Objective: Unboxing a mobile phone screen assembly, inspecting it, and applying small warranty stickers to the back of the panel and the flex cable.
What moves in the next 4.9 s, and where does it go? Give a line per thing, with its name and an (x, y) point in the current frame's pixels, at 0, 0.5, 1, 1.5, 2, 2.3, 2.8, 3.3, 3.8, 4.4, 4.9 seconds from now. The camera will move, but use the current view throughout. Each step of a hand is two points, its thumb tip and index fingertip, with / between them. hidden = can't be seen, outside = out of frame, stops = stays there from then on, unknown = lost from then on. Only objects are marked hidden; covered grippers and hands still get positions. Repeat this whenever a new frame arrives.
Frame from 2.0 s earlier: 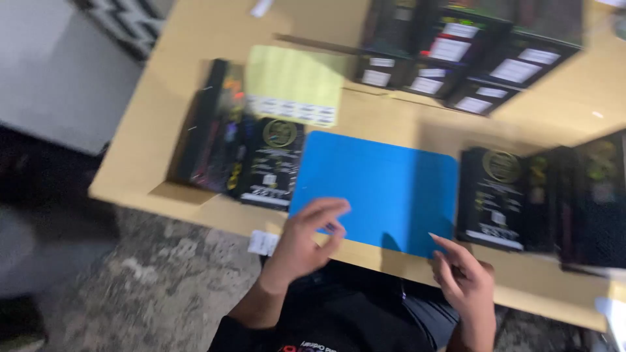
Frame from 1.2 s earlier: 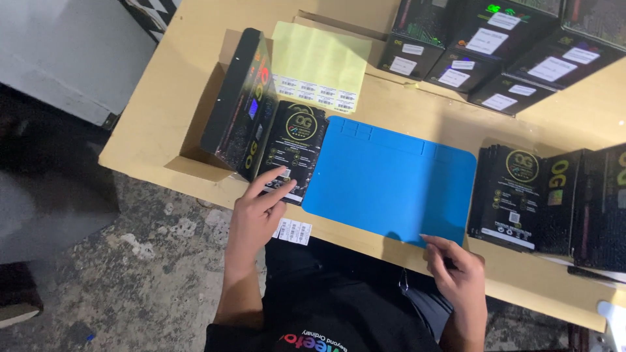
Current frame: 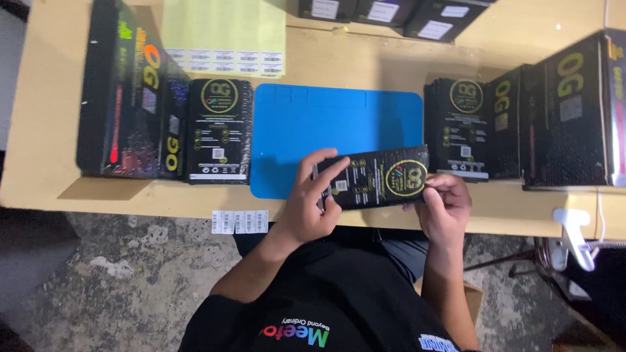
black OG bubble pouch: (372, 179) (370, 177) (377, 199) (375, 192) (359, 159) (353, 159) (352, 163) (358, 160) stops
phone screen assembly with flex cable: hidden hidden hidden (446, 206) (476, 168) (478, 160) (451, 182) (411, 198) (331, 146) (324, 135) (326, 138)
left hand: (325, 199)/(348, 162) (356, 205)/(352, 159) (354, 219)/(364, 184) (353, 209)/(355, 170) (352, 187)/(325, 141) (340, 190)/(352, 167) (338, 192)/(358, 173) (350, 208)/(388, 183) (320, 197)/(329, 152) (319, 201)/(315, 139) (316, 197)/(321, 138)
right hand: (430, 188)/(432, 187) (431, 183)/(427, 180) (400, 206)/(398, 209) (446, 217)/(451, 225) (500, 195)/(481, 201) (493, 192)/(474, 197) (490, 193)/(472, 197) (430, 166)/(446, 191) (388, 166)/(379, 168) (352, 238)/(326, 204) (348, 232)/(326, 201)

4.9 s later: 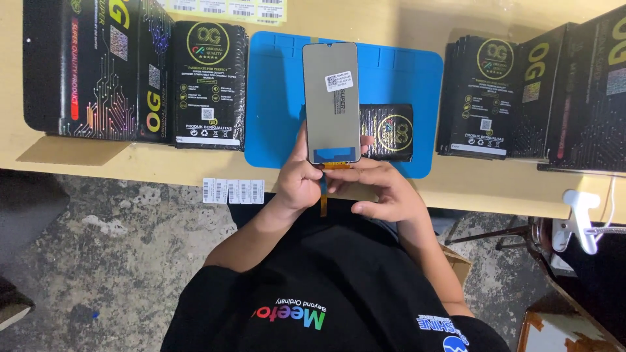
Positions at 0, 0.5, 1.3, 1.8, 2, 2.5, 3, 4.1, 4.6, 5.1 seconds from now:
left hand: (318, 170)/(326, 103) (320, 167)/(329, 104) (319, 161)/(328, 107) (322, 156)/(332, 106) (321, 154)/(332, 107) (317, 152)/(330, 108) (325, 153)/(319, 99) (325, 154)/(324, 106) (347, 167)/(335, 114) (337, 152)/(330, 109)
right hand: (351, 210)/(328, 174) (354, 215)/(330, 176) (354, 217)/(330, 174) (352, 214)/(330, 173) (353, 214)/(329, 174) (354, 215)/(329, 173) (349, 239)/(318, 197) (344, 227)/(333, 210) (347, 178)/(339, 160) (346, 170)/(339, 162)

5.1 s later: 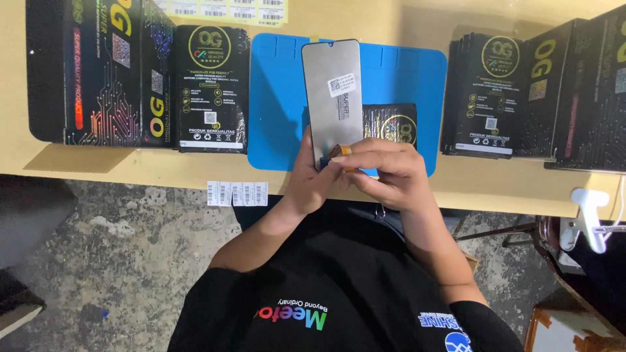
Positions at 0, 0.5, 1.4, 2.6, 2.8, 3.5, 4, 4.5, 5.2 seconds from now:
phone screen assembly with flex cable: (334, 104) (337, 105) (340, 106) (328, 103) (329, 104) (334, 102) (331, 111) (332, 129) (343, 138)
left hand: (338, 153)/(330, 110) (341, 159)/(331, 113) (335, 158)/(331, 113) (340, 154)/(328, 115) (341, 157)/(327, 115) (346, 161)/(326, 101) (329, 151)/(324, 106) (327, 172)/(337, 112) (329, 169)/(331, 116)
right hand: (346, 171)/(339, 164) (346, 184)/(338, 167) (351, 157)/(339, 153) (321, 169)/(366, 94) (322, 171)/(355, 101) (363, 169)/(352, 151) (355, 185)/(337, 181) (338, 189)/(323, 191) (351, 167)/(338, 172)

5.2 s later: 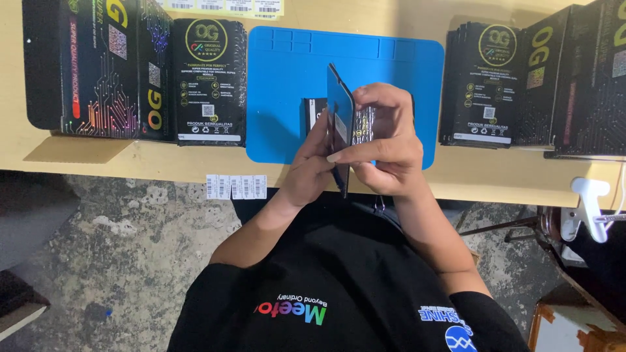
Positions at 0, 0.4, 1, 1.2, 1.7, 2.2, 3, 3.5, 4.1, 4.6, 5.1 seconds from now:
phone screen assembly with flex cable: (340, 129) (354, 137) (367, 146) (370, 145) (369, 123) (361, 115) (391, 108) (384, 108) (368, 141) (369, 162) (353, 174)
left hand: (327, 162)/(329, 109) (335, 169)/(336, 117) (343, 164)/(351, 121) (345, 164)/(349, 120) (351, 162)/(342, 112) (352, 156)/(348, 111) (382, 169)/(402, 152) (377, 180)/(387, 170) (375, 205)/(384, 204) (370, 185)/(384, 188) (343, 184)/(348, 178)
right hand: (348, 155)/(335, 161) (370, 149)/(360, 149) (409, 146)/(376, 136) (412, 145)/(367, 112) (415, 87)/(409, 64) (361, 121)/(393, 69) (393, 102)/(378, 67) (389, 107)/(383, 67) (370, 151)/(361, 83) (370, 175)/(357, 99) (357, 196)/(347, 129)

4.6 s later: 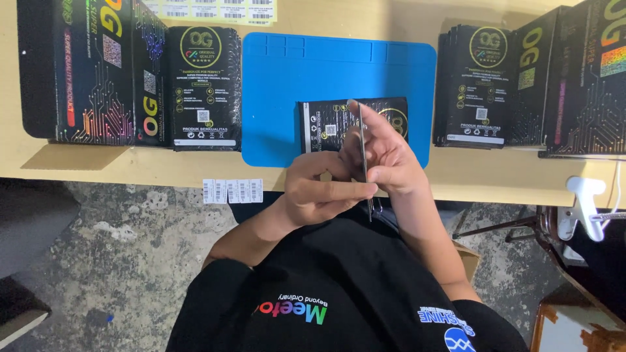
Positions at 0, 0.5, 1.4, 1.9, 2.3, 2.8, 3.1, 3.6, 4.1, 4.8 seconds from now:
phone screen assembly with flex cable: (365, 164) (349, 177) (393, 116) (403, 114) (402, 121) (389, 110) (392, 115) (383, 114) (366, 92) (402, 144)
clear OG-printed protective film: hidden hidden hidden hidden hidden (391, 112) (393, 115) (381, 117) (345, 190) (417, 188)
left hand: (366, 188)/(379, 190) (339, 187)/(343, 181) (354, 169)/(366, 162) (358, 163)/(375, 166) (351, 154)/(363, 154) (347, 157)/(342, 148) (352, 168)/(352, 160) (357, 167)/(360, 161) (341, 155)/(343, 142) (351, 179)/(362, 147)
right hand: (366, 178)/(352, 102) (354, 198)/(344, 132) (386, 127)/(394, 71) (404, 111)/(410, 89) (478, 117)/(413, 66) (468, 88)/(462, 78) (464, 87)/(463, 84) (416, 102)/(412, 105) (367, 241)/(360, 241) (482, 185)/(475, 189)

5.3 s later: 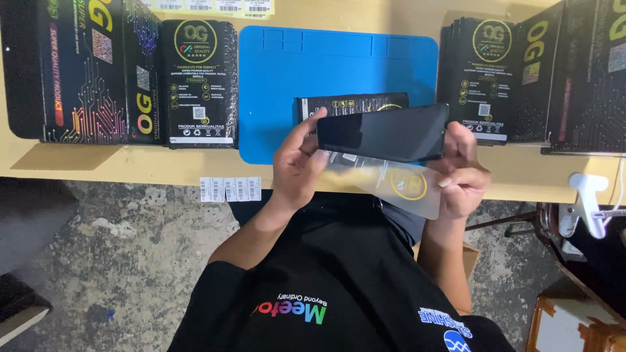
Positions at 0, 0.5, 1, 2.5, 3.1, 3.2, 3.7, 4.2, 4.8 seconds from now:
phone screen assembly with flex cable: (382, 133) (393, 133) (380, 123) (390, 133) (390, 143) (390, 145) (385, 155) (390, 165) (395, 178)
clear OG-printed protective film: (381, 182) (389, 176) (378, 166) (392, 135) (392, 145) (392, 146) (387, 155) (392, 162) (401, 155)
left hand: (322, 153)/(319, 119) (335, 153)/(337, 115) (323, 152)/(316, 113) (325, 151)/(326, 119) (324, 154)/(327, 120) (325, 154)/(327, 118) (320, 149)/(338, 125) (321, 148)/(340, 146) (340, 155)/(356, 148)
right hand: (444, 186)/(446, 187) (449, 188)/(449, 186) (443, 165)/(437, 166) (460, 164)/(459, 160) (450, 156)/(457, 166) (448, 159)/(455, 169) (451, 172)/(449, 173) (458, 164)/(456, 169) (472, 148)/(471, 152)

